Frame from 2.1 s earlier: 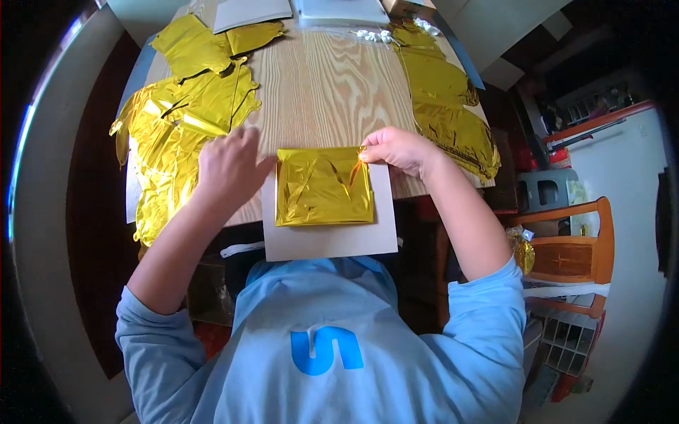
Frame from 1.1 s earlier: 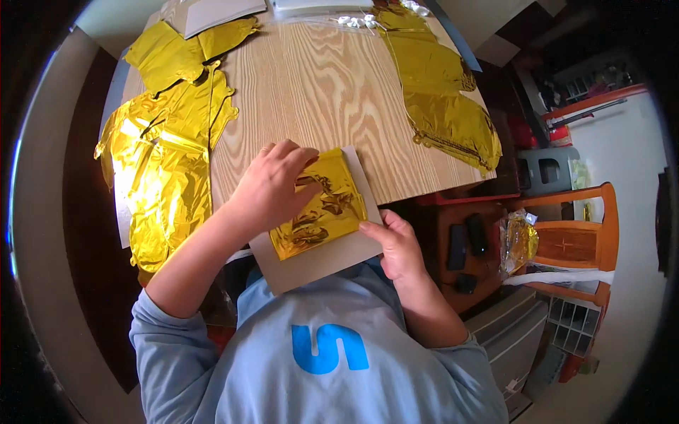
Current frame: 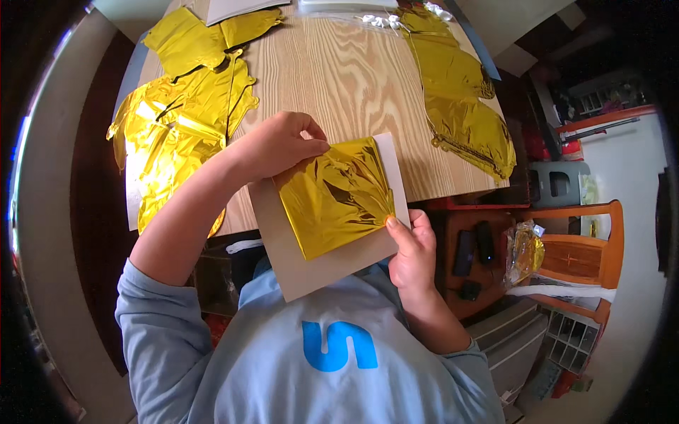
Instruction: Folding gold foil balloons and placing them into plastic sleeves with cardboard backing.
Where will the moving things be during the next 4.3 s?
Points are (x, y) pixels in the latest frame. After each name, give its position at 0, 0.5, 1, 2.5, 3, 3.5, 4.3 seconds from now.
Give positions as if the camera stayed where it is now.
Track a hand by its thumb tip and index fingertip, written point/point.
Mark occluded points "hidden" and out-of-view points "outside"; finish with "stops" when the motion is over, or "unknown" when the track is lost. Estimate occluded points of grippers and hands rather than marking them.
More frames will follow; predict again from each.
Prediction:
folded gold foil balloon: (335, 197) (328, 186) (325, 187) (298, 192) (303, 193) (298, 192) (316, 182)
cardboard backing card: (331, 215) (323, 203) (319, 203) (307, 207) (306, 208) (308, 206) (320, 207)
left hand: (322, 145)/(312, 149) (327, 204)/(323, 149) (318, 227)/(318, 162) (288, 235)/(287, 160) (307, 232)/(295, 159) (302, 238)/(284, 165) (285, 218)/(300, 173)
right hand: (390, 217)/(394, 211) (374, 214)/(383, 205) (377, 213)/(392, 191) (306, 194)/(318, 142) (303, 204)/(321, 140) (299, 202)/(319, 137) (381, 227)/(373, 229)

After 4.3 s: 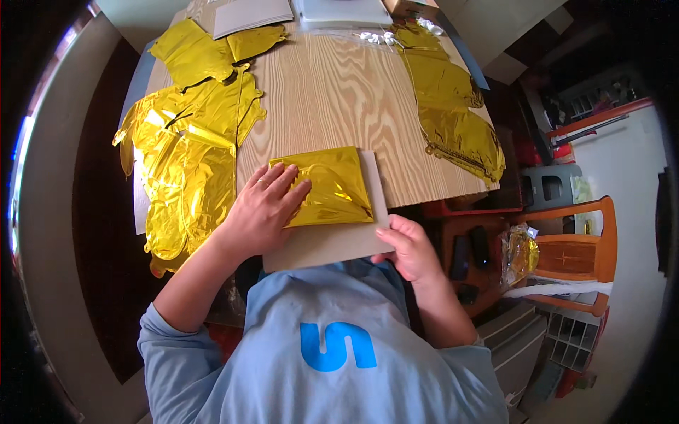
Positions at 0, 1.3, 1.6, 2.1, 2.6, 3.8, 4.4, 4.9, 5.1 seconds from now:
folded gold foil balloon: (321, 188) (317, 170) (318, 158) (328, 164) (332, 165) (326, 156) (331, 160) (329, 144) (333, 144)
cardboard backing card: (325, 212) (309, 157) (315, 152) (324, 157) (330, 161) stops
small white ribbon bundle: (365, 36) (365, 36) (365, 36) (365, 36) (365, 36) (377, 208) hidden hidden hidden
left hand: (292, 222)/(307, 180) (287, 207)/(296, 157) (283, 186)/(294, 151) (291, 187)/(308, 152) (297, 197)/(311, 154) (292, 167)/(304, 145) (292, 165)/(306, 147) (295, 144)/(300, 133) (300, 158)/(313, 137)
right hand: (382, 228)/(374, 231) (359, 140)/(364, 121) (339, 118)/(322, 102) (362, 134)/(348, 113) (384, 58)/(385, 61) (384, 196)/(383, 191) (369, 211)/(360, 187) (352, 156)/(358, 147) (354, 137)/(364, 129)

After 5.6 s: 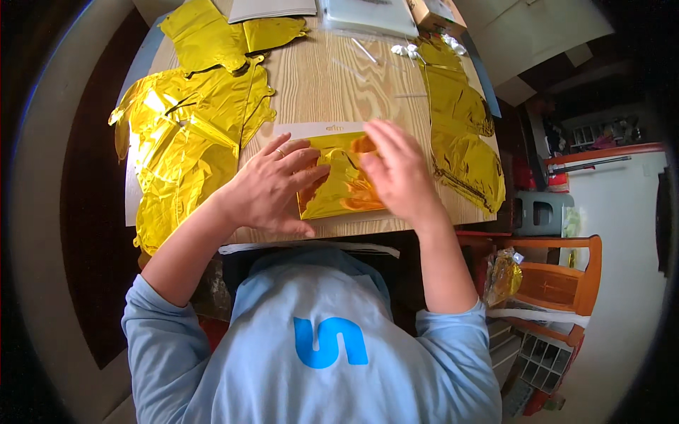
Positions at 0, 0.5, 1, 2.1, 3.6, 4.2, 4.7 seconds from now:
clear plastic sleeve with warning text: hidden hidden hidden (365, 5) (297, 113) (306, 129) (308, 131)
left hand: (315, 223)/(325, 164) (329, 207)/(331, 148) (340, 203)/(345, 145) (331, 215)/(310, 153) (251, 132)/(269, 97) (256, 139)/(276, 111) (250, 112)/(261, 99)
right hand: (367, 154)/(373, 126) (370, 163)/(383, 132) (357, 169)/(368, 133) (380, 21)/(385, 23) (406, 86)/(404, 82) (374, 56)/(368, 49) (377, 139)/(378, 121)

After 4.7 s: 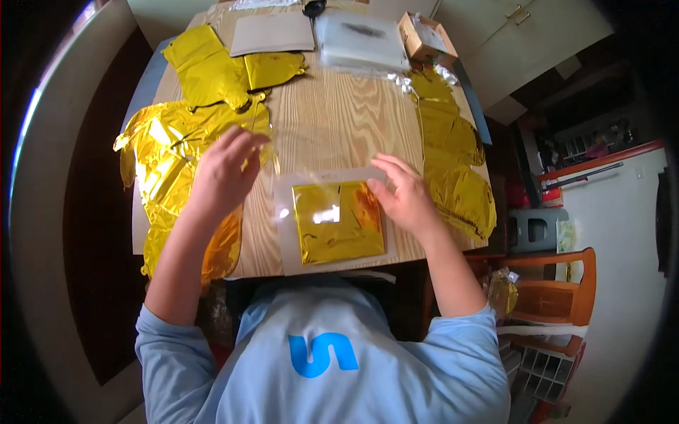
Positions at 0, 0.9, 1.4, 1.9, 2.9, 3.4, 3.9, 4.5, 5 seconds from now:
folded gold foil balloon: (338, 222) (331, 243) (379, 287) (349, 261) (347, 263) (338, 258) (333, 255) (344, 261) (346, 253)
cardboard backing card: (335, 220) (328, 238) (373, 276) (350, 253) (347, 256) (339, 248) (334, 245) (343, 253) (345, 245)
clear plastic sleeve with warning text: (308, 172) (301, 157) (310, 169) (298, 175) (308, 182) (324, 175) (329, 170) (328, 179) (332, 178)
left hand: (254, 153)/(264, 141) (280, 173)/(293, 164) (305, 196)/(303, 186) (302, 205)/(298, 200) (306, 221)/(313, 211) (303, 219)/(304, 213) (300, 210)/(301, 201) (300, 200)/(307, 192) (309, 217)/(315, 200)
right hand: (372, 177)/(373, 159) (351, 269)/(333, 268) (396, 310)/(392, 297) (367, 285)/(364, 277) (362, 287)/(358, 277) (349, 286)/(342, 279) (346, 282)/(336, 279) (357, 289)/(344, 286) (354, 281)/(341, 278)

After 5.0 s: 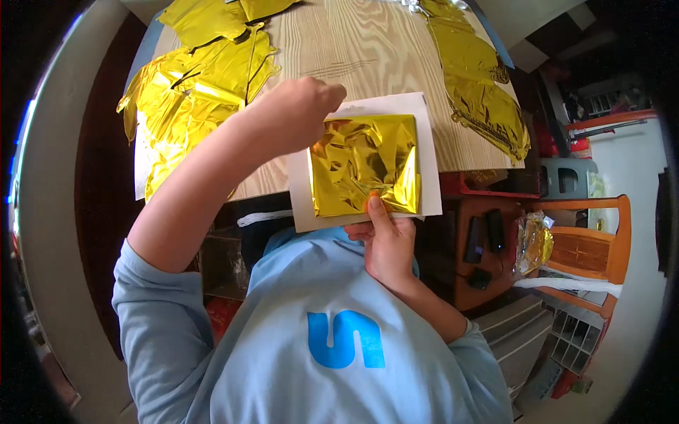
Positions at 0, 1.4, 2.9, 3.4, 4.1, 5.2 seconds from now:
folded gold foil balloon: (365, 166) (334, 168) (342, 232) (341, 200) (348, 198) (339, 191)
cardboard backing card: (364, 163) (331, 166) (341, 226) (341, 201) (349, 205) (338, 183)
clear plastic sleeve with warning text: (339, 81) (316, 103) (340, 196) (340, 170) (344, 175) (338, 181)
left hand: (318, 125)/(323, 107) (253, 115)/(232, 86) (283, 254)/(302, 247) (296, 222)/(290, 199) (283, 201)/(298, 200) (289, 224)/(292, 206)
right hand: (376, 197)/(361, 197) (359, 201)/(341, 204) (418, 209)/(407, 221) (387, 215)/(385, 196) (409, 184)/(391, 189) (398, 211)/(387, 193)

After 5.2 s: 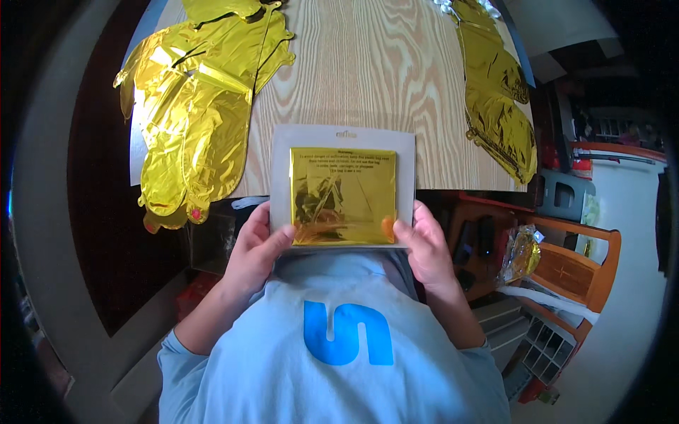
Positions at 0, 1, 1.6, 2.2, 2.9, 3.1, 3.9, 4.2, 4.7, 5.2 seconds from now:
folded gold foil balloon: (343, 197) (341, 183) (344, 144) (353, 139) (355, 132) (357, 133) (359, 126) stops
cardboard backing card: (343, 189) (345, 184) (348, 147) (356, 138) (359, 134) (359, 134) (362, 122) stops
clear plastic sleeve with warning text: (343, 187) (345, 184) (348, 149) (356, 142) (359, 138) (359, 138) (363, 124) stops
left hand: (290, 226)/(293, 205) (305, 239)/(285, 201) (323, 217)/(315, 177) (339, 194)/(344, 141) (311, 184)/(330, 166) (313, 184)/(338, 165) (334, 185)/(335, 175) (333, 186)/(334, 176) (351, 189)/(359, 161) (344, 189)/(354, 165)
right hand: (398, 224)/(390, 202) (387, 246)/(386, 215) (364, 215)/(352, 209) (359, 201)/(344, 208) (365, 195)/(352, 203) (362, 201)/(354, 217) (354, 205)/(360, 164) (346, 211)/(353, 172) (428, 185)/(429, 179) (448, 32)/(453, 32)

